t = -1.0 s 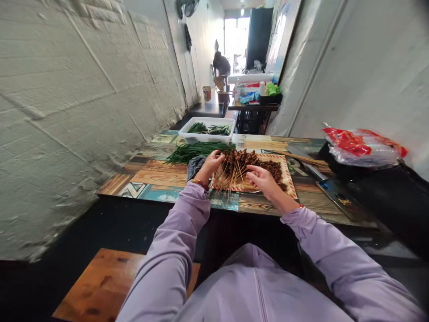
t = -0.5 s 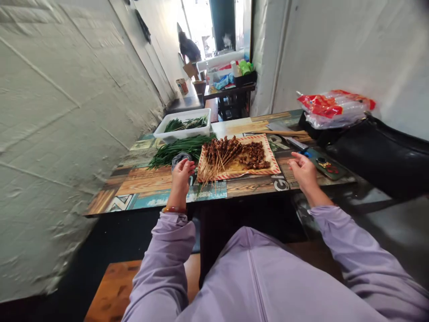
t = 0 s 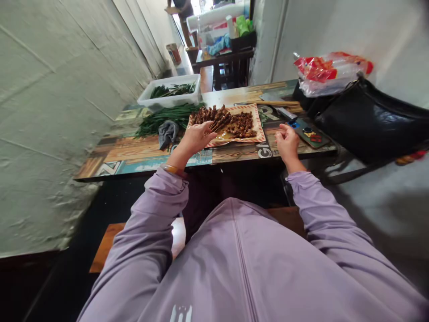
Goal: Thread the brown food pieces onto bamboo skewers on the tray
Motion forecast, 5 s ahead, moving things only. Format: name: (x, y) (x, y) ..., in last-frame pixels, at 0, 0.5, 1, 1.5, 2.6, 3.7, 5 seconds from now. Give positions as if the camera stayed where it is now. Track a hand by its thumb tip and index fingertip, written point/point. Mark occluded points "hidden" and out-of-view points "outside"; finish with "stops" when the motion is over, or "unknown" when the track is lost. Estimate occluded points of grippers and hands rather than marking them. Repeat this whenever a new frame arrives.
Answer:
bundle of bamboo skewers: (280, 104) (280, 104) (280, 104) (280, 104) (280, 104) (280, 104) (261, 102)
left hand: (214, 135)/(213, 122) (201, 127)/(200, 122) (212, 145)/(215, 142) (203, 141)/(208, 141) (212, 127)/(219, 129) (200, 135)/(205, 137) (247, 107)/(248, 103)
right hand: (277, 132)/(278, 125) (277, 130)/(278, 125) (276, 128)/(274, 126) (276, 129)/(274, 127) (274, 130)/(272, 131) (275, 131)/(271, 131) (265, 104)/(263, 99)

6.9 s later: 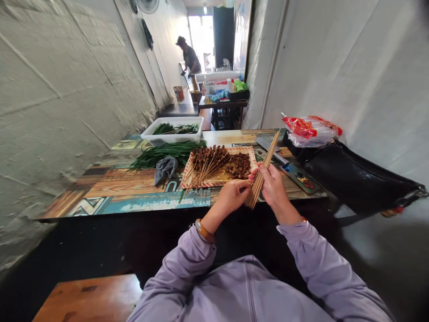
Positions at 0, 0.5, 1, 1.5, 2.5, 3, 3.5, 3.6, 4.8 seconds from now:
bundle of bamboo skewers: (263, 169) (287, 141) (271, 160) stops
single bamboo skewer: hidden (244, 185) (240, 161) (239, 171) (269, 187) (268, 184) (261, 180) (256, 176) (253, 178)
brown food piece: hidden hidden hidden hidden hidden (244, 171) (239, 158) (238, 157) (243, 163)
left hand: (249, 190)/(251, 194) (240, 189)/(238, 194) (231, 171)/(233, 174) (235, 171)/(236, 174) (248, 174)/(247, 174) (246, 171)/(245, 172) (238, 157)/(239, 159) (238, 156)/(239, 159) (245, 165)/(244, 164)
right hand: (260, 166)/(259, 166) (281, 141)/(280, 142) (269, 158)/(265, 153) (246, 173)/(240, 171) (264, 171)/(262, 172) (263, 172)/(261, 173) (257, 173)/(252, 168) (254, 173)/(249, 167) (247, 169)/(246, 167)

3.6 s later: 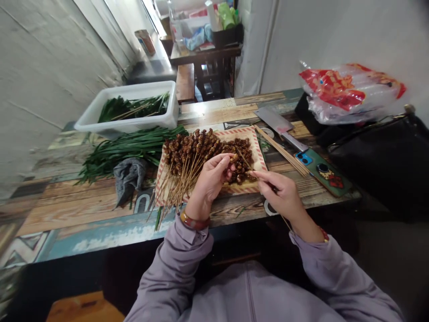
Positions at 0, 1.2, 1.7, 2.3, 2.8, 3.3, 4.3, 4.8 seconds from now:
single bamboo skewer: (264, 188) (258, 188) (254, 189) (252, 193) (252, 195) stops
brown food piece: (233, 157) (241, 168) (240, 169) (234, 160) (227, 159) (224, 162) (224, 161) (229, 163)
left hand: (232, 158)/(235, 157) (245, 173)/(243, 167) (238, 168)/(236, 167) (237, 164)/(236, 159) (226, 157)/(229, 157) (222, 155)/(222, 157) (224, 155)/(222, 158) (228, 158)/(226, 158)
right hand: (260, 183)/(251, 174) (248, 174)/(246, 169) (246, 177)/(243, 170) (244, 182)/(238, 170) (245, 185)/(237, 173) (243, 191)/(232, 178) stops

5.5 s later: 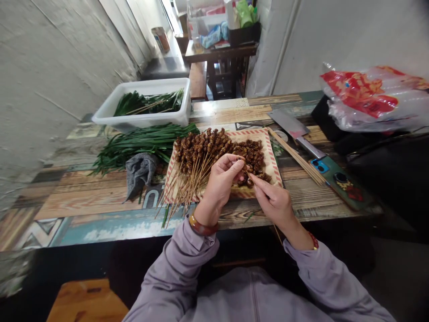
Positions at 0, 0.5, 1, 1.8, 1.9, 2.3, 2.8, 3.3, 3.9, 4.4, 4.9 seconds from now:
single bamboo skewer: (262, 201) (262, 199) (259, 200) (277, 190) (279, 189) (281, 194) (274, 194) (262, 196) stops
brown food piece: (245, 167) (245, 169) (246, 169) (266, 158) (269, 156) (266, 163) (258, 169) (249, 180) (248, 178) stops
brown food piece: hidden hidden hidden hidden hidden (237, 175) (242, 156) (229, 152) (228, 151) (230, 151) (236, 155)
left hand: (246, 163)/(242, 162) (244, 162)/(248, 159) (244, 162)/(249, 161) (236, 154)/(239, 152) (237, 157)/(238, 155) (236, 177)/(241, 173) (245, 160)/(242, 153) (231, 152)/(227, 151) (231, 152)/(226, 152) (233, 154)/(227, 151) (237, 156)/(232, 156)

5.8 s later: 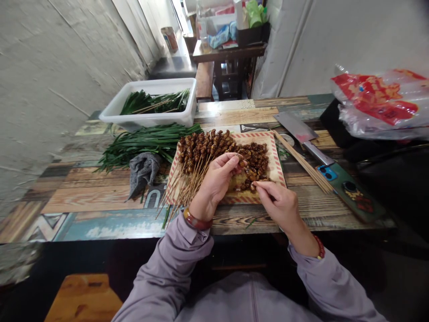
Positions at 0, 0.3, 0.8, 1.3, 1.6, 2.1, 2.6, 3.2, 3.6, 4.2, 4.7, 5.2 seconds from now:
single bamboo skewer: (265, 201) (265, 201) (265, 199) (265, 199) (265, 203) (265, 203) (265, 202) (275, 199) (273, 199) (268, 201) stops
brown food piece: (251, 182) (252, 180) (252, 177) (252, 176) (250, 182) (250, 181) (252, 180) (261, 176) (258, 176) (253, 181) stops
brown food piece: hidden hidden hidden hidden hidden hidden hidden hidden (236, 170) (237, 157) (235, 156) (230, 154)
left hand: (241, 158)/(241, 159) (242, 158)/(242, 159) (244, 160)/(244, 158) (245, 161)/(244, 160) (238, 155)/(237, 155) (240, 156)/(239, 156) (243, 159)/(242, 158) (233, 162)/(236, 162) (237, 170)/(233, 173) (238, 158)/(235, 153) (238, 159)/(235, 153) (232, 157)/(226, 154)
right hand: (259, 189)/(253, 186) (259, 188)/(252, 185) (257, 186)/(251, 184) (256, 184)/(252, 183) (256, 188)/(253, 190) (257, 186)/(254, 190) (257, 184)/(254, 188) (267, 182)/(262, 185) (265, 183)/(259, 185) (260, 187)/(255, 189) stops

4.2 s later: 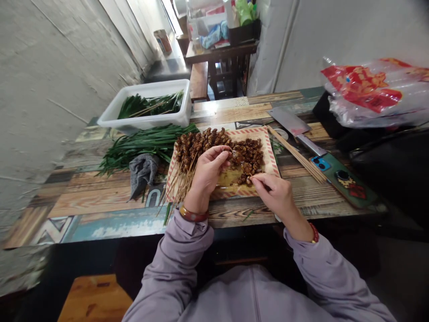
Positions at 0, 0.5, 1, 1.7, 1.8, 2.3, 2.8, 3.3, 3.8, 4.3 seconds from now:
brown food piece: (231, 153) (229, 152) (224, 150) (226, 151) (227, 152) (227, 153) (227, 152) (229, 155) (227, 153) (219, 152)
left hand: (231, 153)/(229, 149) (231, 155)/(229, 149) (225, 153)/(220, 150) (225, 153)/(225, 148) (225, 154)/(225, 147) (227, 153)/(223, 151) (227, 154)/(225, 151) (228, 155)/(223, 152) (226, 154)/(226, 149) (218, 149)/(216, 150)

